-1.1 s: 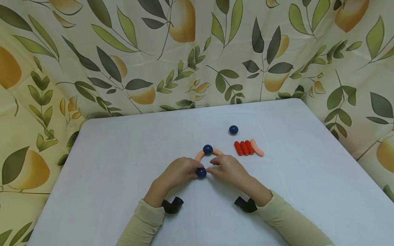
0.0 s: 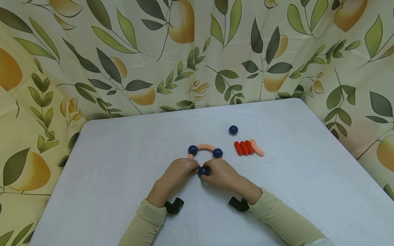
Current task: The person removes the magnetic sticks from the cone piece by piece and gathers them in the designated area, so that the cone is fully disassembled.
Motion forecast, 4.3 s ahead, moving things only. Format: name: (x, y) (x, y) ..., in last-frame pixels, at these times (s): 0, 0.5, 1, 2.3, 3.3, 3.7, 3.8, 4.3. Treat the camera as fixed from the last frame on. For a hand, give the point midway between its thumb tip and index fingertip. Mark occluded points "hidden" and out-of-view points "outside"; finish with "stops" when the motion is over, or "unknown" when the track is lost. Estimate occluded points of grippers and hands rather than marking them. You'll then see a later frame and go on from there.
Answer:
dark blue magnetic ball: (203, 172) (217, 158) (243, 130) stops
dark blue magnetic ball: (193, 150) (189, 149) (189, 149) (189, 149) (188, 155) stops
curved peach magnetic stick: (191, 157) (187, 156) (187, 156) (187, 156) (197, 171) (193, 169) (193, 169) (196, 172)
left hand: (204, 170) (199, 169) (199, 171) (201, 167) (206, 168) (197, 155) stops
right hand: (209, 174) (223, 162) (247, 131) (251, 128) (208, 160) (202, 171) (202, 171) (205, 174)

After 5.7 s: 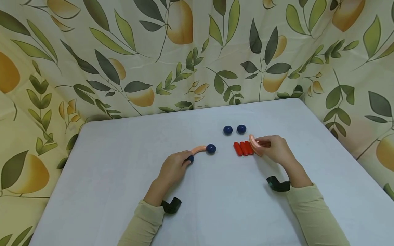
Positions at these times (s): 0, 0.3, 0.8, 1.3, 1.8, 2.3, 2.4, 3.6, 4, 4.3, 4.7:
dark blue magnetic ball: (190, 159) (190, 159) (190, 159) (190, 158) (191, 159) (195, 163) (196, 163) (207, 171) (207, 172) (210, 173) (219, 167)
dark blue magnetic ball: (211, 149) (211, 149) (211, 149) (211, 149) (211, 149) (211, 146) (211, 146) (196, 150) (194, 151) (193, 155) (191, 155)
curved peach magnetic stick: (254, 143) (261, 144) (262, 146) stops
curved peach magnetic stick: (198, 149) (198, 149) (198, 149) (198, 149) (198, 149) (199, 151) (199, 151) (197, 166) (197, 166) (200, 172) (198, 172)
left hand: (198, 158) (198, 158) (198, 158) (198, 158) (200, 159) (204, 164) (204, 165) (205, 168) (208, 171) stops
right hand: (262, 144) (269, 145) (271, 147) (268, 146) (251, 143) (210, 166) (206, 167) (211, 173) (211, 174) (214, 175) (223, 169)

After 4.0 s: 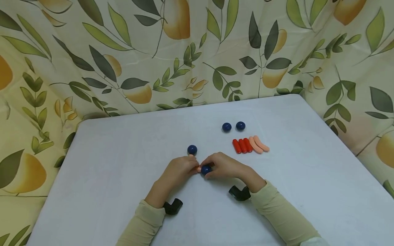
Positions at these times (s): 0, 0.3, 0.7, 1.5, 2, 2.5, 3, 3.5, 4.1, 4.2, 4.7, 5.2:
dark blue magnetic ball: (206, 170) (208, 171) (218, 165) (254, 123) (251, 124) stops
dark blue magnetic ball: (192, 150) (190, 153) (189, 154) (189, 153) (190, 152) (190, 152) (190, 150) (190, 153) (190, 152) (191, 151) (198, 139) (210, 132)
curved peach magnetic stick: (195, 165) (198, 170) (196, 171) (197, 171) (197, 170) (197, 170) (197, 170) (194, 168) (193, 165) (195, 164) (216, 157) (239, 145)
left hand: (206, 169) (208, 171) (206, 171) (207, 171) (206, 171) (207, 171) (205, 160) (199, 149) (199, 149) (199, 148) (206, 137) (219, 130)
right hand: (209, 172) (212, 173) (222, 167) (259, 123) (255, 123) (255, 123) (238, 129) (205, 162) (203, 169) (205, 169) (224, 160) (247, 147)

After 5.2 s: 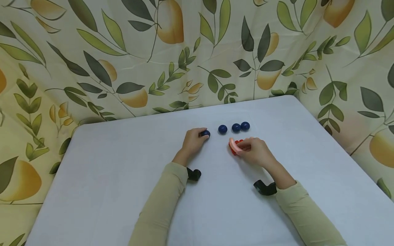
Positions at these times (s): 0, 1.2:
dark blue magnetic ball: (206, 134) (216, 132)
curved peach magnetic stick: (235, 146) (264, 141)
left hand: (215, 132) (224, 129)
right hand: (242, 148) (272, 142)

